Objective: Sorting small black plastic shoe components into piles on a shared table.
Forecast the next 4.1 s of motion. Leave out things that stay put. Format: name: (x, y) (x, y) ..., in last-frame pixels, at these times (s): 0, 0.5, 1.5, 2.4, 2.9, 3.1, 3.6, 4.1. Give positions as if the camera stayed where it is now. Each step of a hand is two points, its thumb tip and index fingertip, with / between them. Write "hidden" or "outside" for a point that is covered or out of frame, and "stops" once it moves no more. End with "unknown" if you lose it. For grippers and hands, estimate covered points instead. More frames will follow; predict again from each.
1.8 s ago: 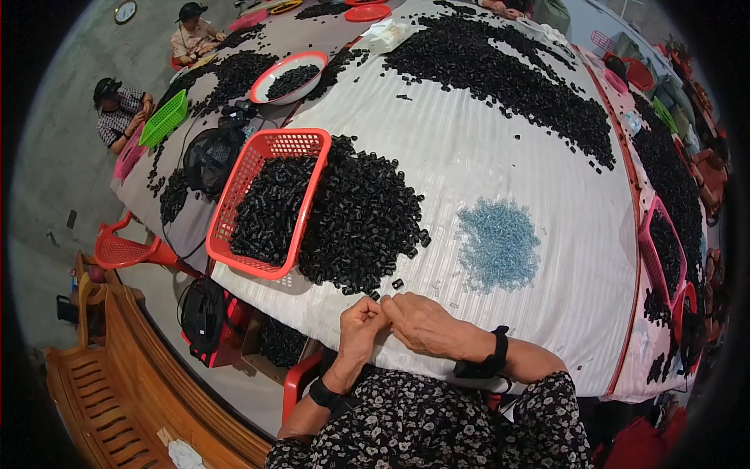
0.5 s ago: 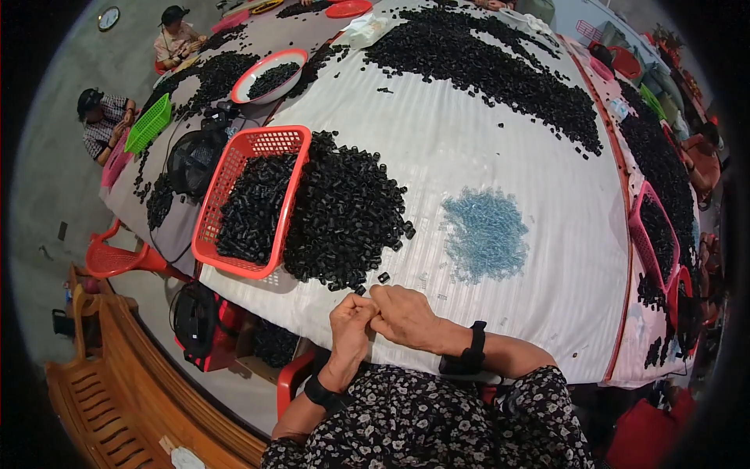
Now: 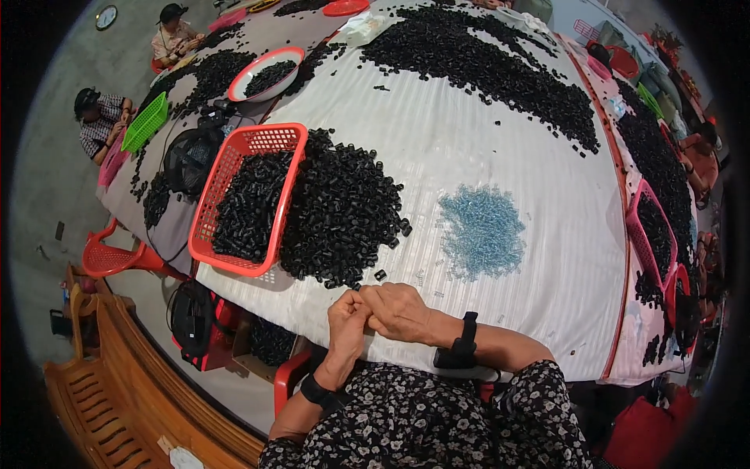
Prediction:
small black plastic cap: (380, 274) (380, 274) hidden (378, 295) (375, 294) (367, 290) (378, 297) (385, 308)
left hand: (371, 301)/(369, 303) (332, 281)/(331, 271) (379, 284)/(381, 275) (374, 300)/(376, 292) (378, 301)/(375, 291) (371, 296)/(366, 287) (378, 304)/(374, 297) (382, 312)/(381, 307)
right hand: (374, 312)/(369, 299) (436, 233)/(437, 225) (431, 246)/(429, 239) (387, 288)/(386, 284) (384, 293)/(382, 286) (384, 295)/(383, 290) (388, 291)/(385, 288) (397, 306)/(391, 304)

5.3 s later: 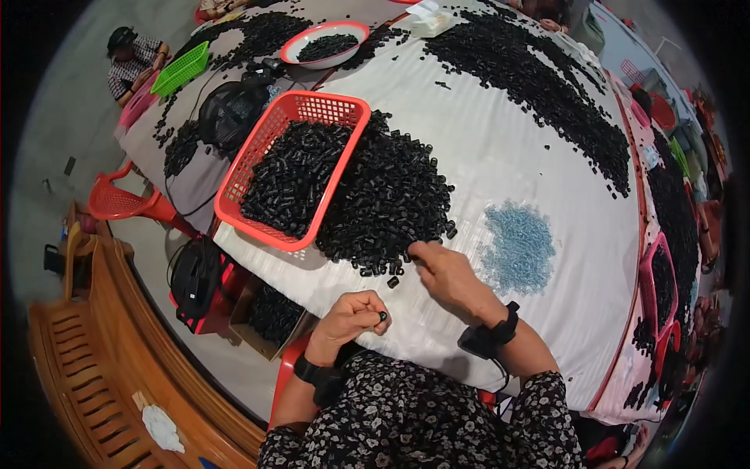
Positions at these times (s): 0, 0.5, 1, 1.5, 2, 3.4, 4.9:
small black plastic cap: (382, 315) (384, 314) (389, 308) (409, 303) (415, 306) hidden hidden
small black plastic cap: (393, 281) (393, 281) (393, 281) (425, 291) (424, 306) hidden hidden
left hand: (378, 315)/(381, 315) (380, 313)/(384, 313) (384, 309)/(387, 309) (407, 306)/(405, 304) (413, 311)/(410, 306) (413, 308)/(405, 311) (283, 210)/(273, 202)
right hand: (419, 268)/(414, 256) (402, 277)/(400, 273) (403, 283)/(402, 275) (425, 296)/(423, 290) (429, 307)/(429, 302) (410, 321)/(412, 304) (456, 287)/(462, 283)

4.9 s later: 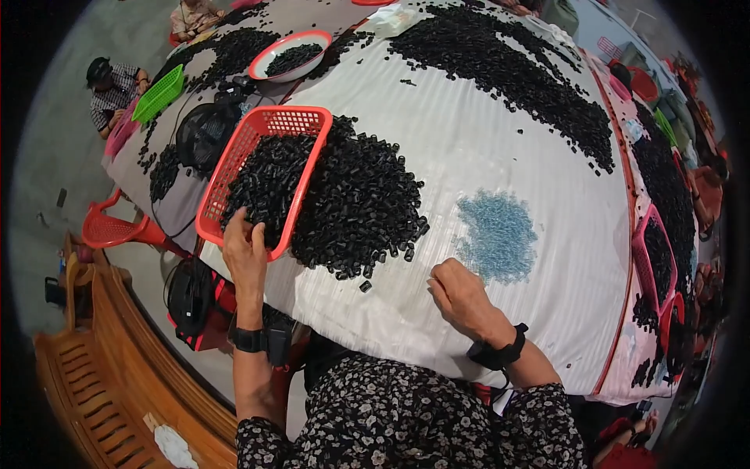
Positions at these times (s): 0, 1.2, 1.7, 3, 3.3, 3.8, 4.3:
small black plastic cap: (366, 286) (366, 286) hidden (387, 314) (398, 332) (403, 337) (405, 338)
left hand: (260, 223)/(250, 216) (348, 275)/(353, 270) (363, 288)/(369, 278) (385, 317)/(386, 310) (395, 332)/(397, 327) (400, 334)/(403, 334) (403, 339)/(406, 338)
right hand: (435, 283)/(440, 278) (398, 331)/(402, 323) (399, 332)/(403, 323) (397, 322)/(392, 314) (404, 332)/(404, 328) (405, 344)/(415, 338) (439, 277)/(440, 275)

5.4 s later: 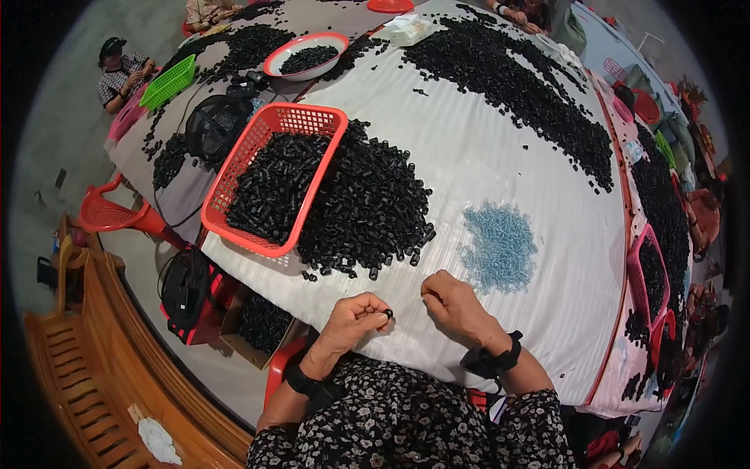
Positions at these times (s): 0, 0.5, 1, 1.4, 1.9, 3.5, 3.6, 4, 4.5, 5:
small black plastic cap: (388, 313) (376, 319) (370, 318) (370, 310) (379, 304) hidden hidden (381, 297) (323, 274) hidden
left hand: (384, 315)/(387, 312) (373, 319)/(377, 320) (367, 320)/(372, 320) (366, 310)/(373, 311) (373, 307)/(378, 303) (384, 313)/(381, 316) (384, 313)/(381, 316) (378, 302)/(382, 294) (322, 282)/(322, 268) (259, 210)/(248, 202)
right hand: (428, 296)/(429, 292) (397, 299)/(402, 291) (358, 283)/(353, 275) (380, 278)/(384, 275) (391, 300)/(385, 295) (381, 327)/(383, 312) (381, 326)/(383, 311) (416, 296)/(419, 284) (416, 302)/(419, 295) (383, 308)/(382, 301)

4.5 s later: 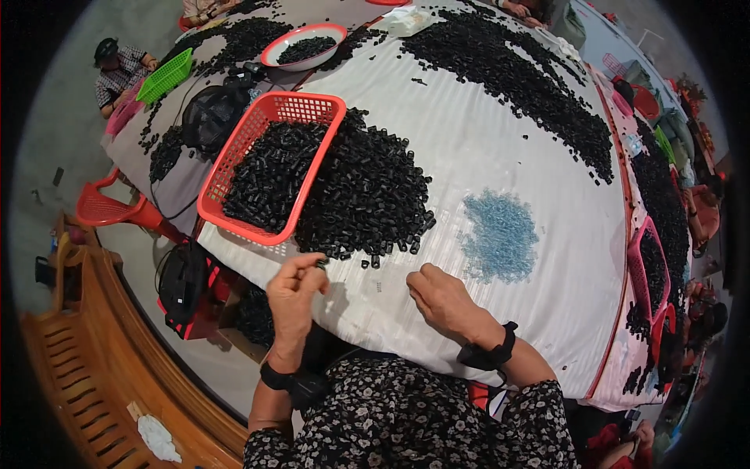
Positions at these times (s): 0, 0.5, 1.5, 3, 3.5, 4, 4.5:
small black plastic cap: (375, 261) (375, 261) hidden (374, 287) (381, 293) (383, 295) (385, 304)
left hand: (319, 271)/(319, 256) (255, 198)/(244, 191) (372, 267)/(373, 253) (376, 291)/(374, 283) (379, 298)/(380, 289) (380, 299)/(382, 289) (382, 307)/(384, 300)
right hand: (417, 291)/(420, 285) (382, 298)/(381, 291) (392, 276)/(399, 272) (389, 283)/(388, 279) (392, 290)/(394, 288) (393, 297)/(393, 292) (396, 302)/(394, 300)

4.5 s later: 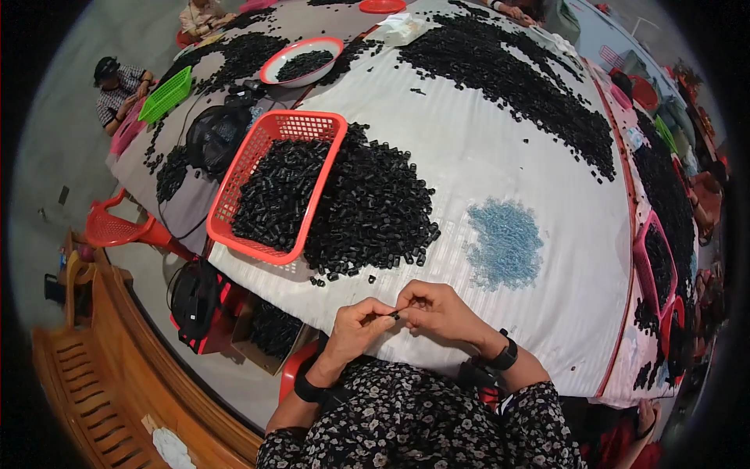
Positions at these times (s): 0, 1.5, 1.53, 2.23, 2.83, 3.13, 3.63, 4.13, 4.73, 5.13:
small black plastic cap: (371, 279) (371, 279) (371, 279) (371, 279) (381, 281) (389, 302) (396, 311) hidden hidden hidden
left hand: (392, 318)/(394, 312) (389, 317)/(395, 313) (390, 316)/(395, 312) (383, 325)/(388, 323) (378, 316)/(384, 314) (380, 310)/(385, 305) (387, 315)/(390, 310) (394, 311)/(391, 310) (393, 310)/(391, 315) (389, 306)/(391, 295)
right hand: (405, 313)/(403, 311) (469, 284)/(469, 280) (467, 286)/(466, 280) (411, 295)/(416, 290) (384, 288)/(386, 281) (397, 304)/(395, 301) (402, 312)/(397, 308) (399, 321)/(396, 308) (393, 325)/(392, 307) (398, 322)/(402, 302)

